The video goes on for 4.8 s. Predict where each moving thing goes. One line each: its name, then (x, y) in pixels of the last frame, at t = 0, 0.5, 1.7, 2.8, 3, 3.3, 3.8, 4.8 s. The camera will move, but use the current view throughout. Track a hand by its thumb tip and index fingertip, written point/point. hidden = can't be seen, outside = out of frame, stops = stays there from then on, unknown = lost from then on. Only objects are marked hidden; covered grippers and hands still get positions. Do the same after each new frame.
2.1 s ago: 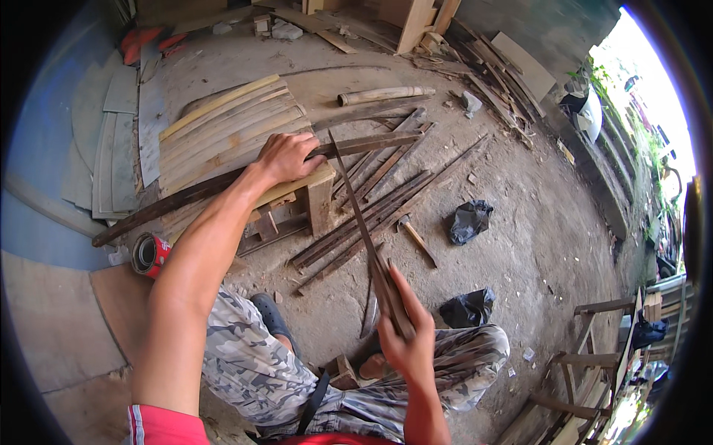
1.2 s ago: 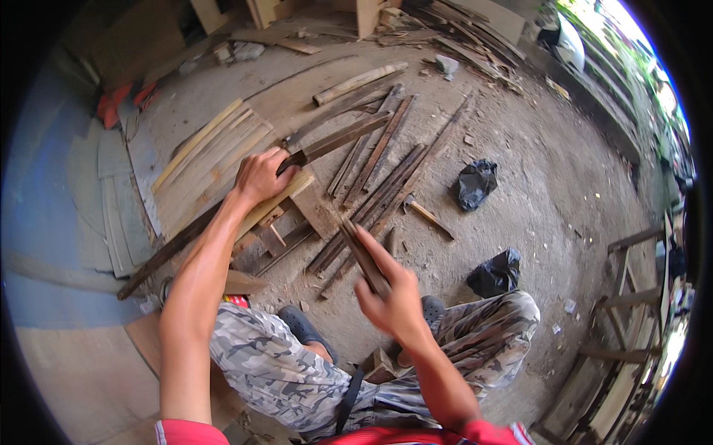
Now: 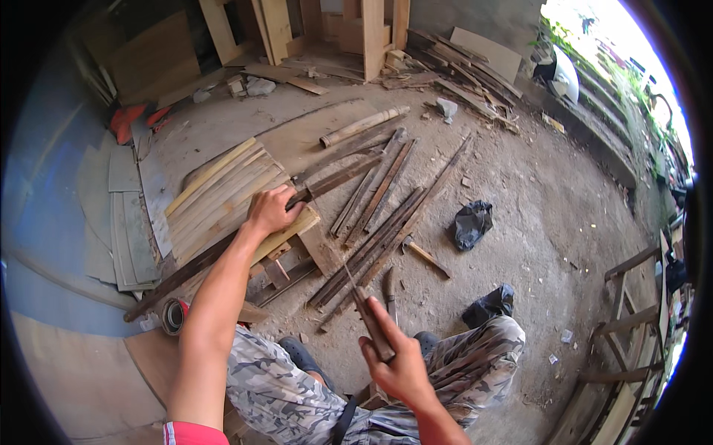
hand saw with wooden handle: (351, 278) (365, 280) (345, 254) (317, 192) (317, 192) (311, 189) (316, 193) (335, 225)
left hand: (302, 203)/(293, 193) (316, 203)/(299, 201) (301, 203)/(285, 202) (307, 189)/(295, 192) (305, 186)/(295, 190) (301, 183)/(290, 188) (309, 199)/(296, 192) (304, 203)/(287, 202)
right hand: (361, 341)/(373, 295) (389, 342)/(398, 305) (368, 312)/(367, 270) (337, 231)/(336, 195) (337, 235)/(336, 199) (329, 229)/(330, 192) (335, 233)/(335, 198) (360, 279)/(359, 242)

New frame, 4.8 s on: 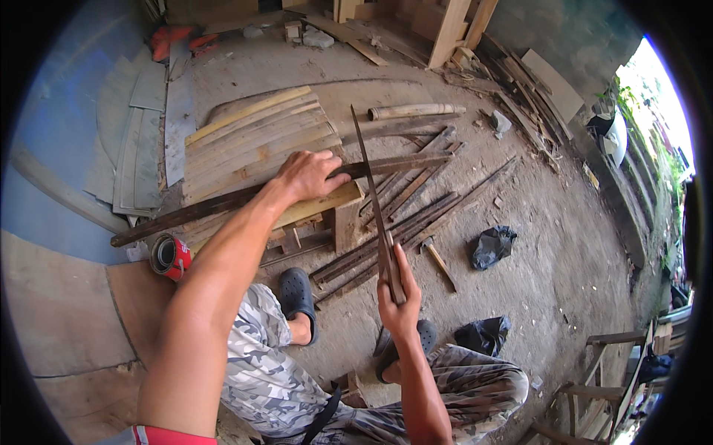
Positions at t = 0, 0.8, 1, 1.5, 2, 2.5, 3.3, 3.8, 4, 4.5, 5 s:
hand saw with wooden handle: (378, 217) (386, 238) (392, 260) (387, 240) (387, 252) (366, 243) (365, 256) (373, 264) (366, 241) (369, 257) (373, 279)
left hand: (348, 180)/(328, 172) (345, 174)/(324, 168) (345, 179)/(324, 173) (349, 185)/(333, 177) (350, 198)/(341, 182) (329, 194)/(321, 182) (331, 169)/(329, 168) (340, 173)/(333, 166) (335, 172)/(324, 155) (339, 169)/(328, 163) (342, 173)/(332, 166)
right hand: (385, 282)/(399, 244) (395, 307)/(409, 262) (406, 336)/(420, 292) (395, 309)/(410, 267) (390, 322)/(408, 279) (376, 315)/(389, 273) (373, 328)/(390, 287) (376, 340)/(394, 292) (371, 313)/(384, 265) (369, 327)/(386, 278) (377, 348)/(393, 300)

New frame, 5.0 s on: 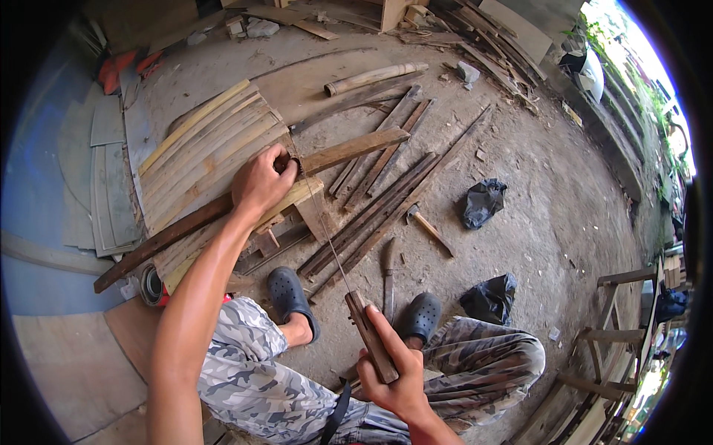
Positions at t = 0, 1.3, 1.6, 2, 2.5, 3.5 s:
hand saw with wooden handle: (343, 276) (349, 268) (312, 199) (344, 245) (351, 277) (336, 230)
long dark wooden strip: (243, 197) (232, 202) stops
left hand: (295, 161)/(285, 155) (294, 155)/(289, 158) (278, 149)/(276, 153) (285, 148)/(282, 157) (286, 150)/(281, 157) (278, 147)/(273, 155)
right hand: (364, 349)/(369, 297) (373, 350)/(382, 301) (337, 265)/(341, 210) (368, 317)/(374, 262) (382, 360)/(386, 306) (365, 306)/(368, 254)

